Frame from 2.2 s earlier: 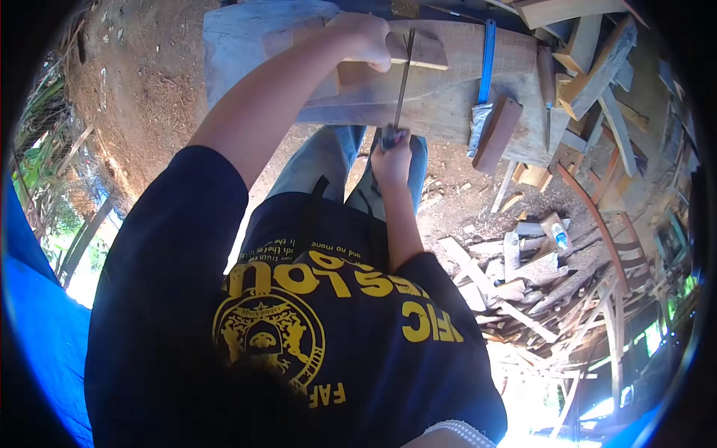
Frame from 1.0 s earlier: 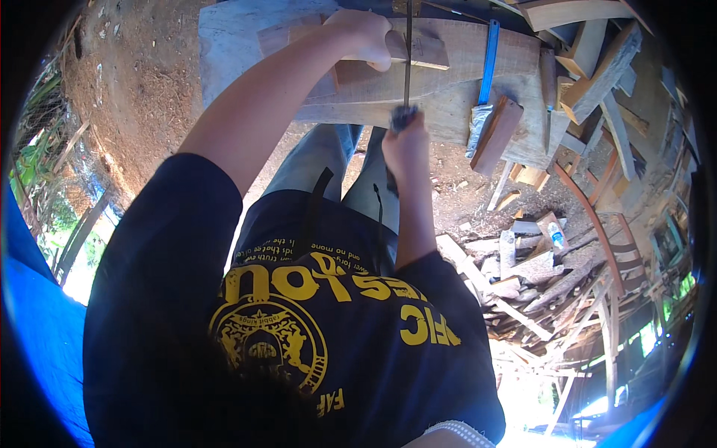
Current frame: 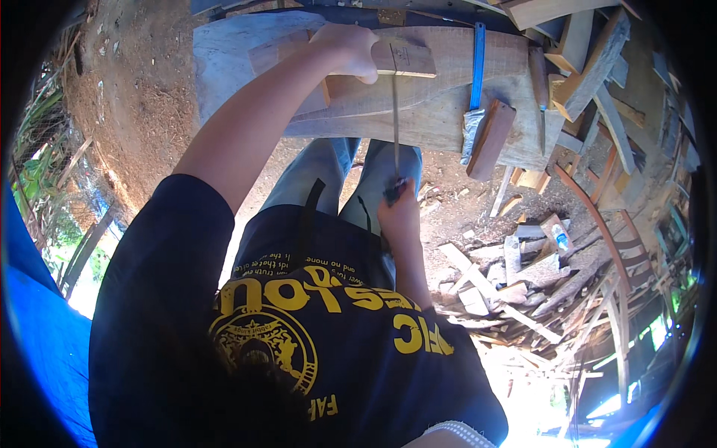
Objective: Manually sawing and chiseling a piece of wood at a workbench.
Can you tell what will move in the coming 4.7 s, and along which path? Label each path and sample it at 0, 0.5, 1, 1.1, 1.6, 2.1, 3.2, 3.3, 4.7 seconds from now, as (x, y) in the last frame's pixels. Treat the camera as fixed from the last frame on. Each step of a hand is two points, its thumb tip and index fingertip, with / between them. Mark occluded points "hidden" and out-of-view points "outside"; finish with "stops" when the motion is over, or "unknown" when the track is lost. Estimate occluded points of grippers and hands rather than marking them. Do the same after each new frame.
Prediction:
short light wooden plank: (361, 56) (363, 54) (349, 42) (347, 48) (355, 83) (368, 99) (167, 96) (172, 98) (352, 64)
saw blade with dark cloth-wrapped handle: (397, 146) (418, 171) (435, 177) (436, 175) (453, 169) (488, 162) (442, 134) (441, 135) (388, 100)
left hand: (359, 75)/(367, 50) (357, 71)/(361, 58) (373, 45)/(364, 49) (365, 54)/(356, 53) (371, 96)/(375, 84) (370, 133)/(393, 108) (231, 134)/(100, 89) (236, 140)/(105, 88) (359, 86)/(352, 57)
right hand: (385, 183)/(397, 169) (399, 214)/(413, 204) (415, 218)/(429, 209) (415, 215)/(429, 207) (433, 217)/(446, 207) (447, 197)/(472, 188) (432, 174)/(447, 166) (431, 175)/(446, 166) (383, 144)/(397, 128)

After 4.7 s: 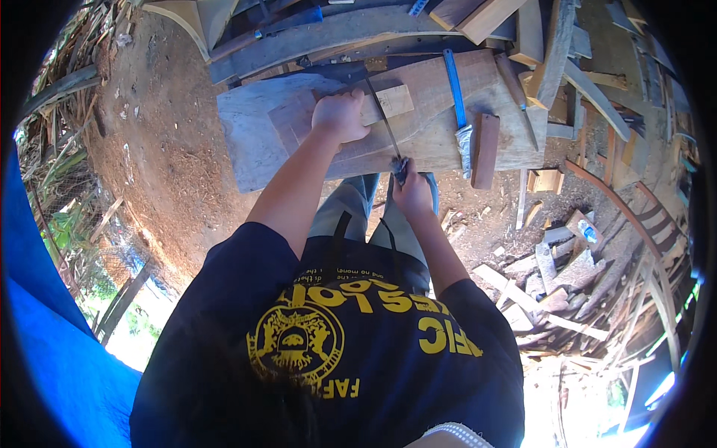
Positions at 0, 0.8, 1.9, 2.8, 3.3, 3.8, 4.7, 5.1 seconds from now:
short light wooden plank: (354, 111) (362, 123) (362, 100) (361, 102) (361, 101) (360, 100) (361, 110) (362, 109)
saw blade with dark cloth-wrapped handle: (391, 137) (391, 138) (392, 119) (396, 119) (401, 126) (388, 106) (392, 125) (396, 136)
left hand: (364, 129)/(353, 105) (367, 138)/(363, 113) (368, 117)/(358, 91) (368, 118)/(357, 92) (367, 116)/(359, 91) (369, 114)/(358, 92) (368, 126)/(359, 101) (368, 123)/(359, 101)
right hand: (395, 175)/(404, 159) (389, 182)/(402, 161) (405, 169)/(413, 151) (403, 158)/(411, 140) (407, 163)/(414, 145) (403, 163)/(411, 143) (401, 172)/(408, 155) (401, 173)/(410, 155)

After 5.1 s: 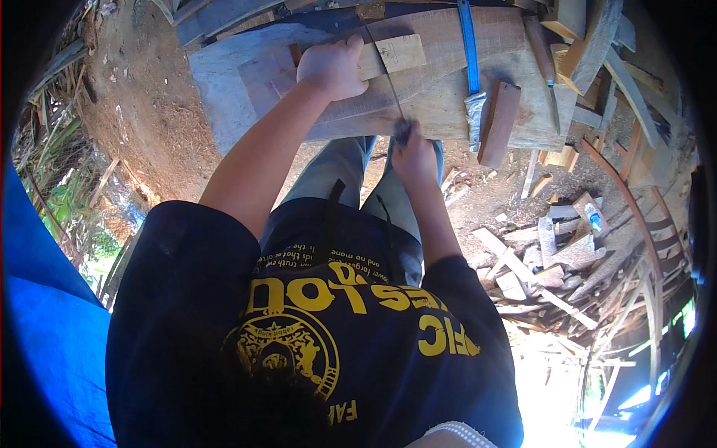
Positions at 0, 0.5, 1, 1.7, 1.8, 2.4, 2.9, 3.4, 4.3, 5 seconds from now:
saw blade with dark cloth-wrapped handle: (394, 94) (398, 100) (385, 68) (392, 76) (392, 76) (396, 90) (385, 64) (395, 94) (384, 70) (398, 107)
right hand: (397, 138)/(409, 117) (400, 138)/(409, 120) (396, 134)/(406, 115) (401, 133)/(410, 112) (401, 133)/(411, 112) (404, 143)/(414, 124) (394, 130)/(406, 111) (393, 136)/(407, 120) (392, 128)/(405, 112) (401, 148)/(413, 132)

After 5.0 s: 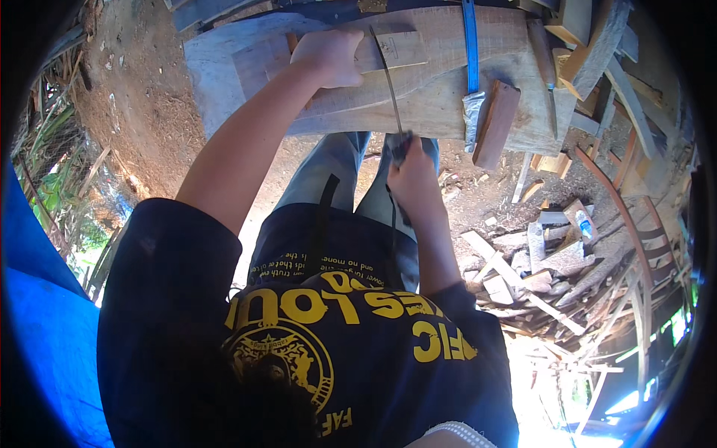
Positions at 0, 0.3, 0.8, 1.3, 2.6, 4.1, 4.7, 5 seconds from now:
saw blade with dark cloth-wrapped handle: (394, 103) (395, 97) (399, 110) (389, 74) (393, 93) (561, 42) stops
blue hacksaw blade with plastic-wrapped handle: (473, 75) (473, 75) (473, 75) (473, 75) (473, 75) (472, 64) (421, 76) (385, 74)
right hand: (395, 145)/(408, 129) (397, 147)/(409, 131) (394, 149)/(407, 132) (391, 137)/(401, 119) (392, 137)/(403, 114) (467, 106)/(486, 97) (424, 110)/(428, 97) (393, 122)/(398, 121)

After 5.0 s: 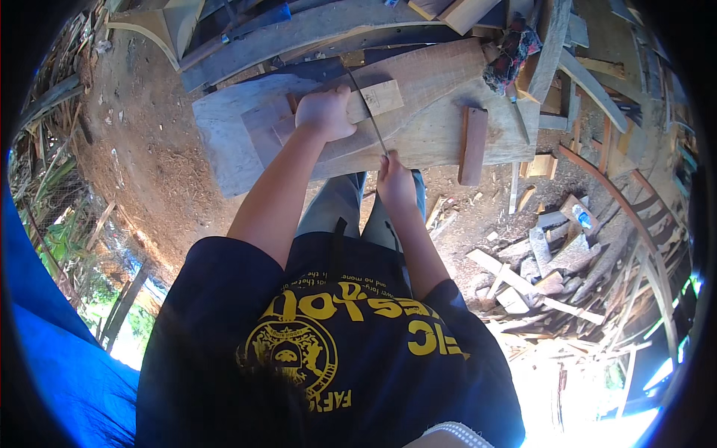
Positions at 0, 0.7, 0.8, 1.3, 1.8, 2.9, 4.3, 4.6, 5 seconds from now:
short light wooden plank: (339, 110) (342, 107) (342, 106) (340, 108) (336, 108) (340, 109) (333, 94) stops
blue hacksaw blade with plastic-wrapped handle: (372, 120) (368, 106) (381, 136) (378, 127) (367, 105) (372, 111) (374, 107) (369, 96) (370, 94)
left hand: (348, 127)/(339, 102) (349, 126)/(340, 103) (349, 126)/(340, 102) (349, 125)/(341, 101) (346, 124)/(340, 101) (348, 126)/(340, 104) (342, 93)/(340, 90) (338, 86)/(340, 84) (337, 84)/(341, 81)
right hand: (385, 160)/(388, 158) (384, 154)/(387, 150) (390, 165)/(392, 164) (388, 163)/(392, 161) (382, 151)/(386, 146) (386, 153)/(389, 151) (386, 148)/(389, 152) (381, 143)/(384, 145) (383, 142)/(386, 145)

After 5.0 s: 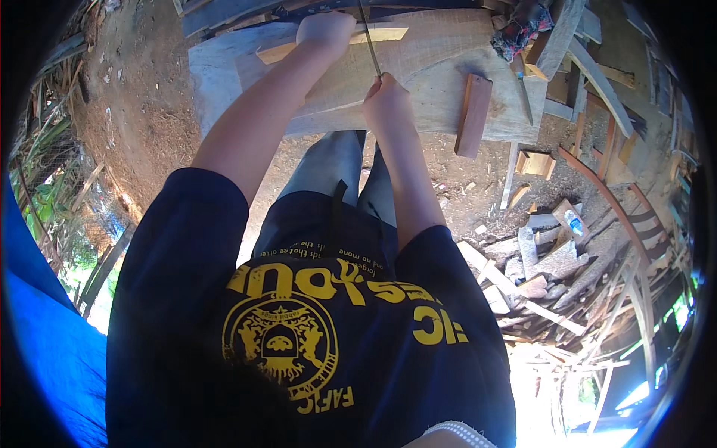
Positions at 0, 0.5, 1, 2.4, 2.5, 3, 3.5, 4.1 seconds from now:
short light wooden plank: (332, 41) (334, 41) (335, 41) (340, 45) (341, 45) (348, 49) (346, 45) (341, 72)
blue hacksaw blade with plastic-wrapped handle: (371, 44) (373, 56) (379, 78) (375, 54) (386, 82) (387, 67) (386, 162) (439, 147)
left hand: (338, 36)/(342, 34) (341, 39)/(342, 34) (340, 33)/(341, 34) (350, 46)/(355, 46) (350, 46)/(355, 45) (358, 52)/(363, 50) (353, 53)/(356, 40) (350, 72)/(352, 50)
right hand: (379, 95)/(382, 100) (380, 103)/(383, 109) (382, 111)/(383, 114) (382, 97)/(388, 107) (390, 109)/(395, 119) (390, 103)/(394, 111) (399, 208)/(402, 214) (436, 204)/(433, 211)

